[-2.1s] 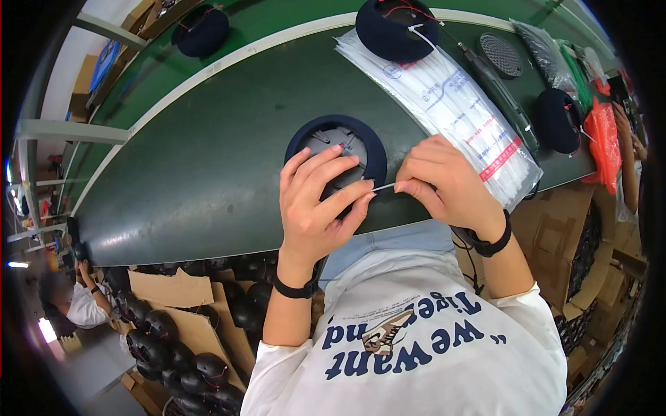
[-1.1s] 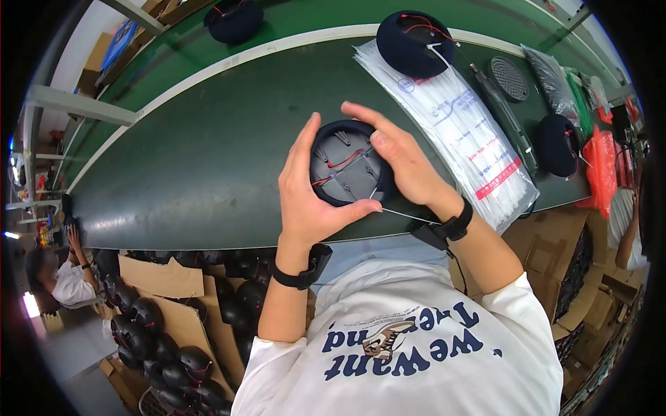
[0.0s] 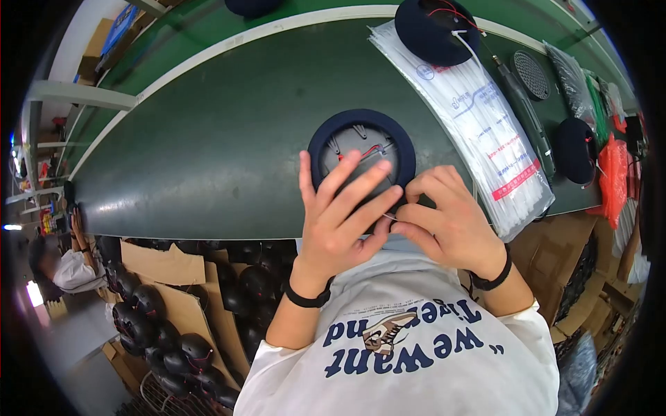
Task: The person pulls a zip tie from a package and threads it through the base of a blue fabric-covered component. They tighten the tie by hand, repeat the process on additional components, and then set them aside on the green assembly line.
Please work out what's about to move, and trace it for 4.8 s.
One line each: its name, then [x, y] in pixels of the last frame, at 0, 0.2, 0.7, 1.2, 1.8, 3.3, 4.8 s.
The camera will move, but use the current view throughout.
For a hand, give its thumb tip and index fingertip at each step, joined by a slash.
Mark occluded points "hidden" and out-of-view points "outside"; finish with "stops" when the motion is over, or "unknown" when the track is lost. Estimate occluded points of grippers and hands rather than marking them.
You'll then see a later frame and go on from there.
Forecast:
navy fabric-covered round component with red wires: [361, 159] [362, 157] [364, 158] [362, 167] [363, 168] [385, 159] [394, 162]
white zip tie: [391, 217] [397, 215] [403, 208] [397, 220] [405, 223] [386, 199] [418, 214]
left hand: [384, 215]/[394, 193] [387, 208]/[396, 200] [382, 207]/[390, 201] [381, 226]/[317, 126] [390, 217]/[342, 128] [379, 210]/[378, 183] [412, 202]/[358, 111]
right hand: [398, 230]/[404, 218] [401, 227]/[407, 215] [413, 220]/[424, 212] [414, 149]/[405, 107] [397, 145]/[397, 117] [392, 218]/[403, 208] [388, 146]/[373, 107]

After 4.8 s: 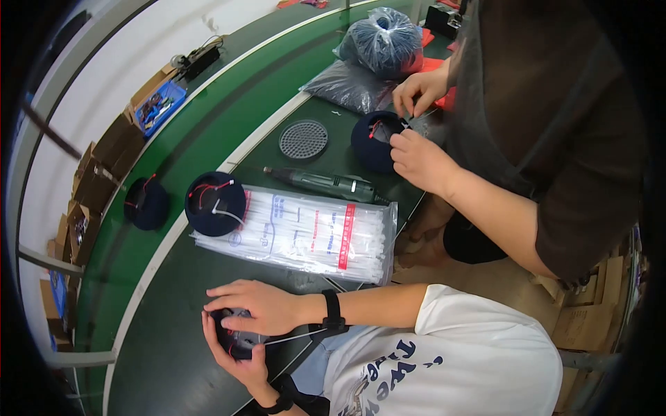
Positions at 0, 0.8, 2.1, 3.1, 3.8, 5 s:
navy fabric-covered round component with red wires: [241, 328] [243, 319] [238, 321] [263, 292] [272, 231] [276, 223]
navy fabric-covered round component with red wires: [147, 203] [147, 203] [147, 203] [147, 203] [173, 175] [171, 327]
white zip tie: [283, 339] [283, 340] [282, 328] [314, 322] [289, 284] [287, 270]
left hand: [262, 343]/[207, 316] [262, 341]/[208, 317] [277, 337]/[204, 314] [217, 329]/[192, 299] [172, 182]/[162, 182] [186, 331]/[160, 330]
right hand: [229, 325]/[210, 309] [241, 330]/[221, 308] [236, 291]/[222, 287] [278, 272]/[260, 243] [284, 241]/[293, 199] [283, 245]/[288, 201]

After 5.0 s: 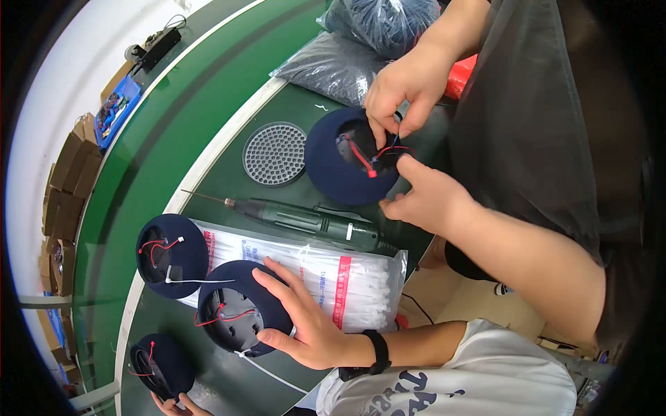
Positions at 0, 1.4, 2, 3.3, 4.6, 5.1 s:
navy fabric-covered round component with red wires: [245, 308] [245, 349] [247, 343] [255, 349] stops
white zip tie: [268, 372] [289, 389] [294, 377] [309, 372] [310, 371] [306, 367]
left hand: [177, 389]/[152, 389] [271, 386]/[208, 334] [265, 386]/[215, 336] [261, 374]/[206, 335] [257, 383]/[209, 334] [253, 370]/[209, 334]
right hand: [259, 336]/[257, 269] [271, 359]/[247, 293] [273, 356]/[243, 300] [267, 347]/[239, 301] stops

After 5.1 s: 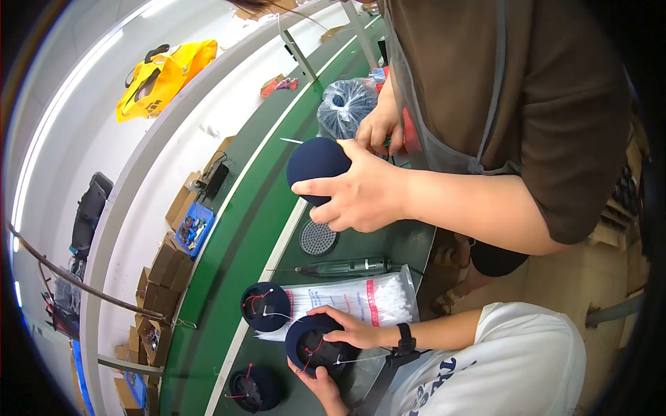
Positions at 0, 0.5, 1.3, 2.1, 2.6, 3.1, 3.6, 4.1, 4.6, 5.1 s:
white zip tie: [358, 360] [357, 357] [341, 351] [344, 361] stops
left hand: [320, 364]/[292, 349] [316, 360]/[289, 350] [295, 361]/[288, 353] unknown

